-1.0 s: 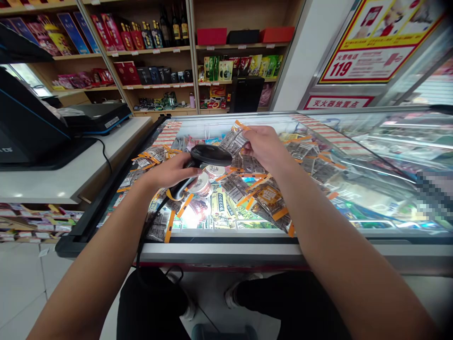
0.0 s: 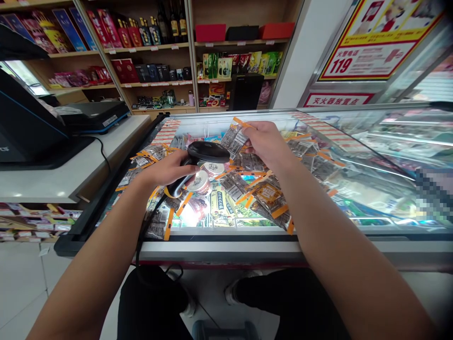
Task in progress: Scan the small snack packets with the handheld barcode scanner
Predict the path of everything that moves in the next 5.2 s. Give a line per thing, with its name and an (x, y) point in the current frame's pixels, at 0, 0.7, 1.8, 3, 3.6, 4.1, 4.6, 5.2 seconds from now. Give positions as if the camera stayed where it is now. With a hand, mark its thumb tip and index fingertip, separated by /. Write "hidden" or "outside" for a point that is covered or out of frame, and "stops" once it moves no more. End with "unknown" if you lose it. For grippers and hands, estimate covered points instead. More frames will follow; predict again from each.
black handheld barcode scanner: (196, 161) (167, 127) (195, 158) (187, 150) (164, 130) (167, 132) (194, 158) (187, 151)
orange-edged snack packet: (235, 137) (257, 154) hidden hidden hidden hidden hidden hidden
orange-edged snack packet: (176, 200) (176, 196) (221, 161) (231, 152) (238, 168) hidden hidden hidden
orange-edged snack packet: hidden hidden hidden hidden (182, 176) (186, 160) (236, 134) (243, 146)
left hand: (201, 170)/(192, 174) (172, 131)/(177, 132) (202, 163)/(194, 167) (193, 158)/(188, 163) (169, 129)/(170, 134) (173, 132)/(174, 136) (200, 167)/(192, 171) (194, 158)/(190, 161)
right hand: (240, 129)/(236, 133) (180, 198)/(190, 188) (228, 137)/(226, 139) (236, 136)/(233, 139) (177, 181)/(195, 174) (195, 163)/(196, 163) (248, 118)/(244, 127) (248, 126)/(249, 136)

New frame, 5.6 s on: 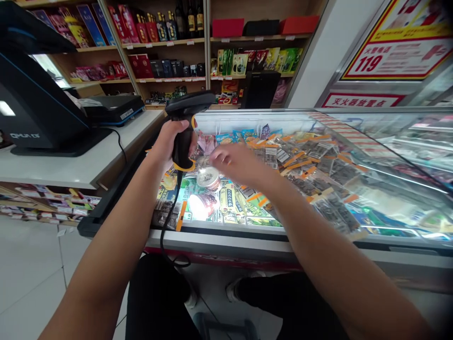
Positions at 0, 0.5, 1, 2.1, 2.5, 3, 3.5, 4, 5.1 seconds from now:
black handheld barcode scanner: (185, 123) (181, 119) (201, 139) (148, 108) (131, 154) (153, 171) (157, 168) (115, 172) (129, 189)
orange-edged snack packet: (168, 214) (182, 189) (238, 146) hidden hidden hidden hidden hidden hidden
orange-edged snack packet: hidden hidden hidden hidden (173, 150) (194, 151) (199, 150) hidden hidden
left hand: (188, 123)/(193, 131) (182, 114)/(195, 125) (206, 146)/(204, 149) (149, 100)/(154, 111) (135, 150)/(136, 154) (159, 174)/(157, 180) (165, 170)/(163, 179) (115, 166)/(125, 175) (133, 191)/(135, 203)
right hand: (212, 161)/(212, 163) (184, 194)/(187, 186) (243, 126)/(237, 134) (200, 158)/(198, 155) (190, 162)/(185, 148) (195, 132)/(196, 139) (200, 129)/(202, 139) (182, 152)/(183, 150) (191, 136)/(198, 139)

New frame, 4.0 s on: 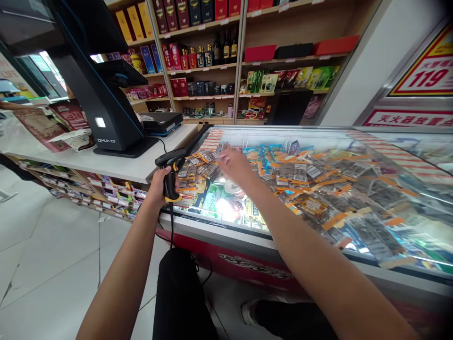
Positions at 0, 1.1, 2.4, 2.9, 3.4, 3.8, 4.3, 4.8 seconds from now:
black handheld barcode scanner: (171, 171) (182, 185) (186, 177) (180, 173) (189, 182) (190, 179) (185, 175) (184, 173)
orange-edged snack packet: hidden (228, 166) (237, 183) hidden hidden hidden hidden hidden
orange-edged snack packet: hidden hidden hidden (200, 177) (219, 166) (219, 165) (237, 171) hidden
left hand: (172, 167)/(176, 174) (185, 186)/(184, 196) (189, 178)/(192, 185) (180, 172)/(186, 180) (185, 177)/(194, 192) (185, 173)/(195, 193) (177, 169)/(188, 191) (177, 166)/(187, 188)
right hand: (220, 160)/(219, 159) (229, 148)/(235, 151) unknown

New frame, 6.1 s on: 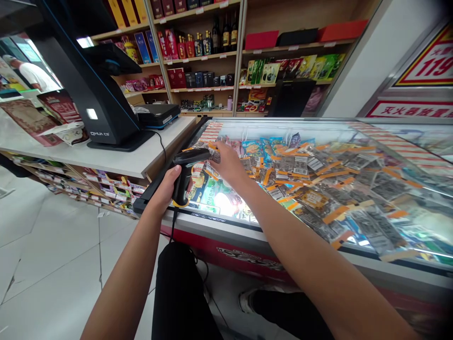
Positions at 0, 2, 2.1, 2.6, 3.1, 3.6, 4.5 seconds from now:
black handheld barcode scanner: (185, 170) (189, 175) (189, 174) (186, 174) (169, 164) (173, 164) (189, 179)
orange-edged snack packet: hidden (226, 143) (225, 144) (226, 147) (216, 158) hidden hidden
orange-edged snack packet: hidden hidden hidden hidden hidden (201, 159) (225, 141)
right hand: (210, 160)/(209, 146) (224, 132)/(225, 126) (224, 132)/(225, 126) (224, 133)/(224, 133) (215, 141)/(222, 139) (199, 157)/(210, 147) (222, 134)/(236, 140)

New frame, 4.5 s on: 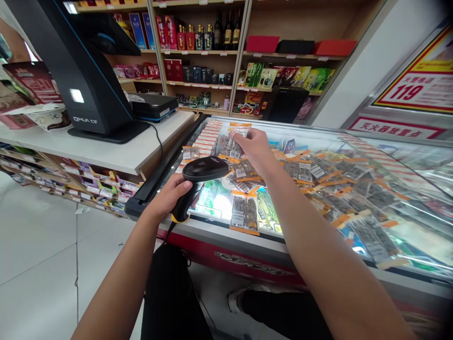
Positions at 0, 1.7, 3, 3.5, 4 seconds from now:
black handheld barcode scanner: (196, 180) (173, 163) (187, 172) (180, 172) (241, 167)
orange-edged snack packet: (236, 142) (216, 188) (216, 188) (216, 188) hidden
orange-edged snack packet: (190, 154) (191, 154) (224, 152) (246, 168) hidden
left hand: (193, 181)/(197, 194) (166, 155)/(178, 172) (180, 166)/(193, 183) (175, 168)/(187, 174) (251, 166)/(244, 166)
right hand: (231, 133)/(246, 141) (191, 155)/(193, 154) (222, 160)/(226, 152) (242, 164)/(248, 153) (271, 190)/(264, 167)

